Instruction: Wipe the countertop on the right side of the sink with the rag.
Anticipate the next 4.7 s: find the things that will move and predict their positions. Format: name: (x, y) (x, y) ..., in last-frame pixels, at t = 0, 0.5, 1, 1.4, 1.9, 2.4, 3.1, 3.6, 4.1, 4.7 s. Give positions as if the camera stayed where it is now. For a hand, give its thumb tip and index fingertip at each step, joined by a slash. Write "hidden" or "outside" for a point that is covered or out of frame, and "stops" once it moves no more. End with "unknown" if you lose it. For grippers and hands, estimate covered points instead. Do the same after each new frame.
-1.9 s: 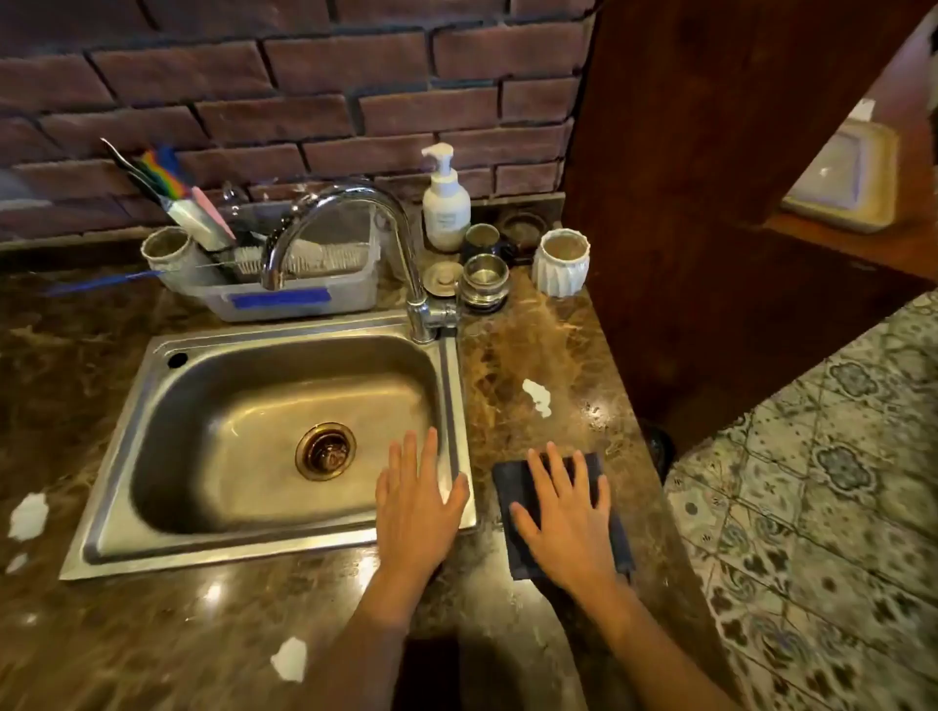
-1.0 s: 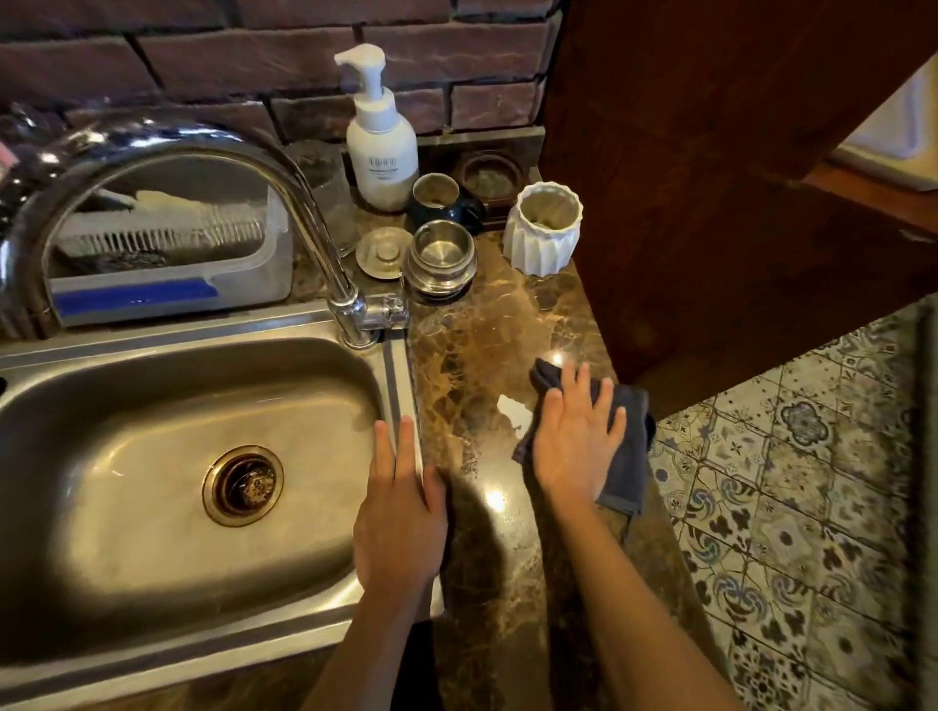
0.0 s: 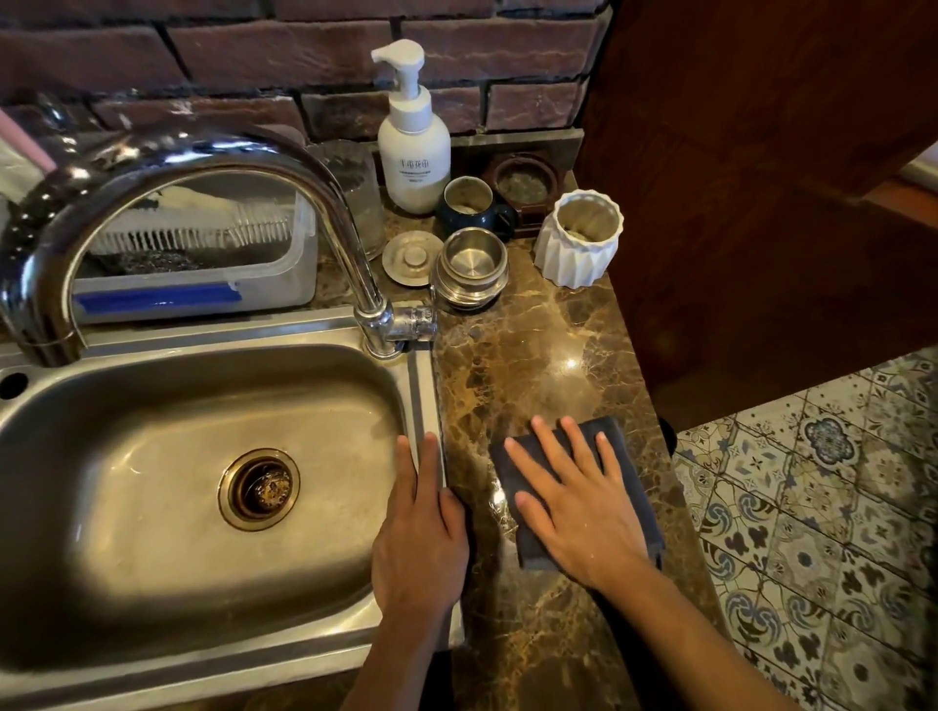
dark gray rag: (577, 494) (544, 458) (514, 400) (565, 454) (582, 482) (567, 521) (651, 477) (668, 566) outside outside
left hand: (449, 489)/(429, 433) (449, 489)/(427, 434) (450, 488)/(428, 432) (450, 489)/(429, 432) (449, 490)/(432, 432) (465, 493)/(434, 434) (464, 487)/(435, 435) (453, 487)/(430, 436) (443, 601)/(426, 539) (445, 612)/(423, 544)
right hand: (523, 490)/(515, 439) (489, 459)/(493, 410) (459, 401)/(471, 347) (522, 454)/(519, 405) (536, 486)/(521, 430) (501, 536)/(486, 477) (605, 441)/(617, 395) (609, 535)/(609, 481) (599, 710)/(595, 632) outside/(637, 691)

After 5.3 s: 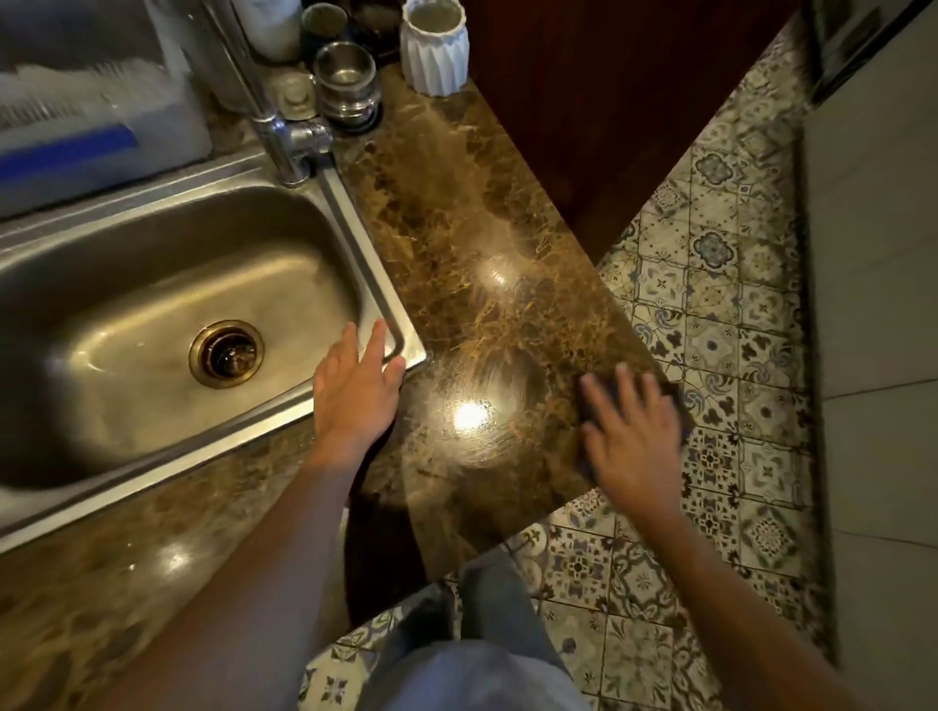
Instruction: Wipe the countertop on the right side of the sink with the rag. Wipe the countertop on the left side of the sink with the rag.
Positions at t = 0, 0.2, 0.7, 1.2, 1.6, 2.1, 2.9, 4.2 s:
dark gray rag: (633, 432) (583, 400) (504, 412) (458, 485) (261, 532) (268, 565) (409, 485) (187, 539)
left hand: (397, 354)/(377, 320) (384, 360)/(376, 335) (183, 467)/(175, 441) (150, 511)/(137, 466) (135, 507)/(132, 463) (141, 512)/(127, 462) (25, 596)/(5, 554) outside
right hand: (585, 424)/(591, 377) (529, 358)/(550, 320) (457, 387)/(472, 342) (413, 468)/(414, 421) (184, 544)/(176, 490) (198, 583)/(190, 527) (360, 465)/(368, 414) (123, 515)/(147, 456)

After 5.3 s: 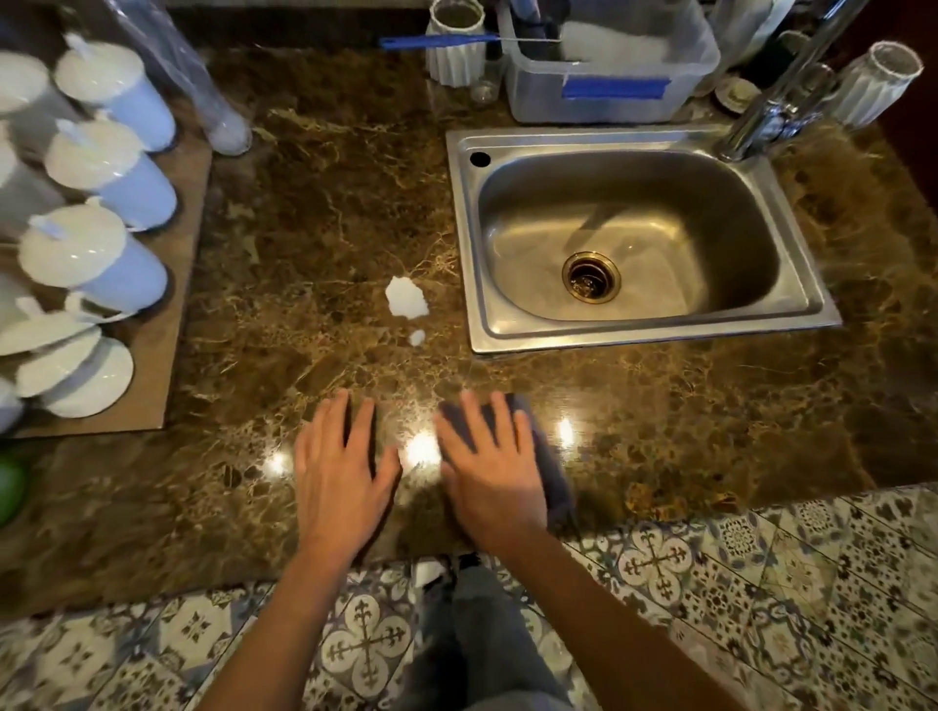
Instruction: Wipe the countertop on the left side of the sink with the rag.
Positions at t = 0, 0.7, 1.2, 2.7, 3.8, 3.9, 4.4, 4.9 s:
dark gray rag: (506, 460) (520, 480) (414, 490) (292, 262) (337, 481) (329, 446) (321, 253) (382, 322)
left hand: (385, 444)/(363, 403) (361, 438)/(335, 399) (307, 434)/(304, 405) (175, 423)/(164, 401) (208, 366)/(207, 349) (241, 318)/(237, 298) (246, 295)/(235, 282) (281, 268)/(274, 254)
right hand: (448, 456)/(447, 409) (471, 510)/(445, 461) (361, 522)/(340, 478) (245, 260)/(247, 231) (265, 522)/(249, 489) (284, 493)/(250, 454) (280, 262)/(270, 222) (348, 355)/(318, 326)

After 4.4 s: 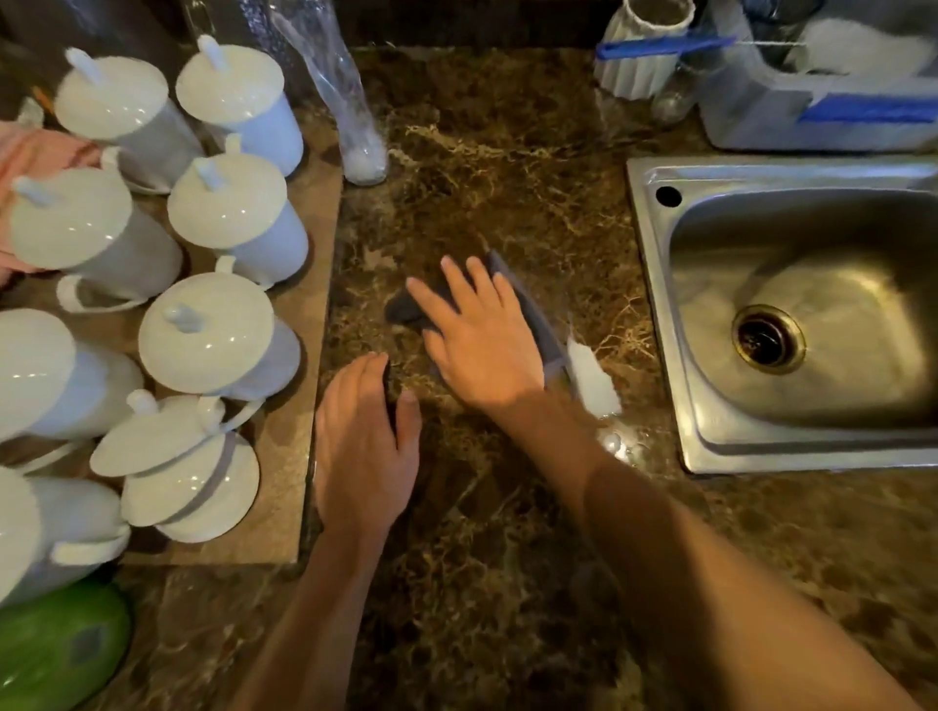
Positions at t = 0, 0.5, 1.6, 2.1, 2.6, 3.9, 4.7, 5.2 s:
dark gray rag: (481, 320) (562, 419) (582, 253) (609, 357) (582, 569) (574, 468) (555, 163) (522, 99)
left hand: (404, 387)/(381, 359) (443, 348)/(427, 322) (449, 349)/(427, 329) (443, 349)/(427, 330) (446, 349)/(430, 333) (386, 284)/(365, 261) (467, 226)/(441, 212) (476, 216)/(440, 186)
right hand: (431, 331)/(419, 279) (518, 462)/(479, 420) (534, 238)/(535, 201) (558, 342)/(550, 294) (513, 596)/(489, 530) (510, 498)/(470, 447) (509, 146)/(520, 109) (478, 87)/(471, 56)

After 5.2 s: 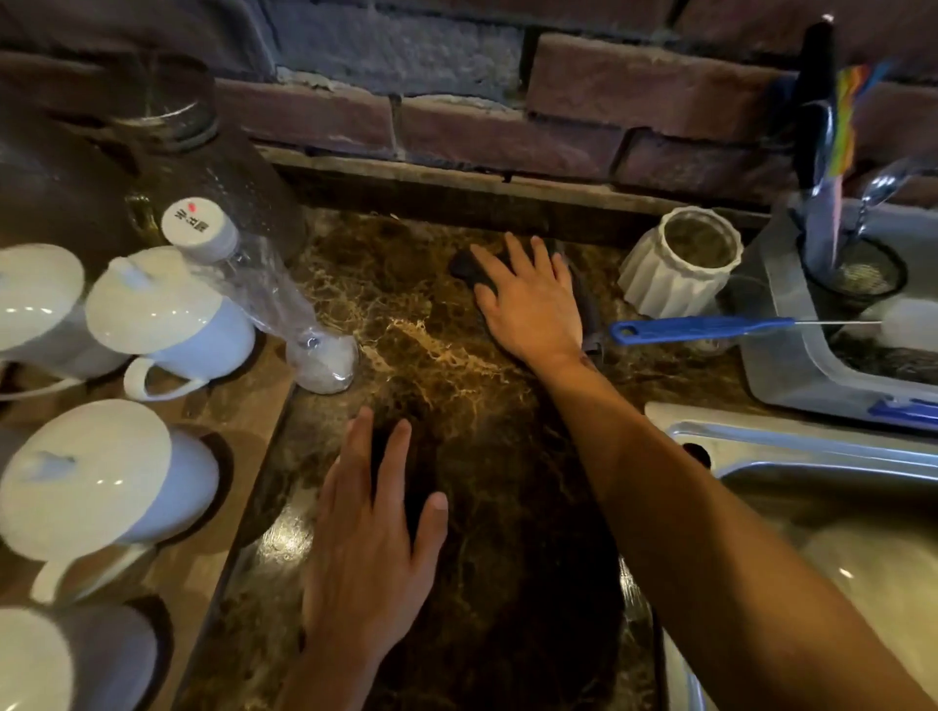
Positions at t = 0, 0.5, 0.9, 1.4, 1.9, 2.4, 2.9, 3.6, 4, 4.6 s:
dark gray rag: (531, 298) (572, 349) outside (645, 640) outside outside (654, 457) (697, 447) (783, 447) (805, 458)
left hand: (436, 486)/(403, 423) (440, 488)/(407, 418) (439, 489)/(413, 421) (483, 546)/(461, 489) (620, 565)/(595, 500) (621, 566)/(595, 503) (618, 562)/(594, 502) (664, 492)/(629, 431) (715, 444)/(677, 387) (718, 452)/(679, 387)
right hand: (481, 282)/(480, 243) (531, 336)/(528, 298) outside (628, 621)/(633, 552) (659, 696)/(672, 604) outside/(668, 622) (625, 466)/(608, 423) (704, 462)/(681, 407) (777, 473)/(786, 419) (776, 490)/(795, 430)

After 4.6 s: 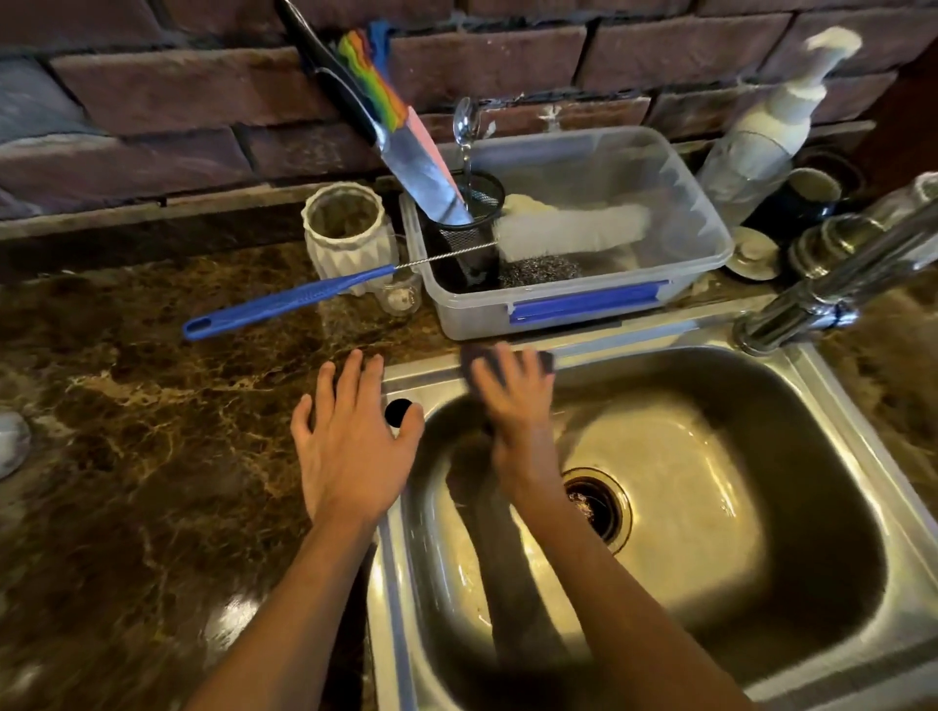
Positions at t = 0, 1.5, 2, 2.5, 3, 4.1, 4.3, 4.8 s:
dark gray rag: (504, 377) (610, 346) (360, 469) (342, 426) (368, 466) outside outside outside
left hand: (412, 399)/(372, 352) (399, 387)/(375, 353) (260, 461)/(234, 418) (278, 572)/(257, 518) (279, 571)/(255, 518) outside/(295, 708) outside/(303, 710) outside/(295, 707)
right hand: (499, 412)/(481, 356) (586, 363)/(600, 321) (359, 494)/(321, 457) (332, 433)/(314, 392) (365, 473)/(364, 423) outside outside outside

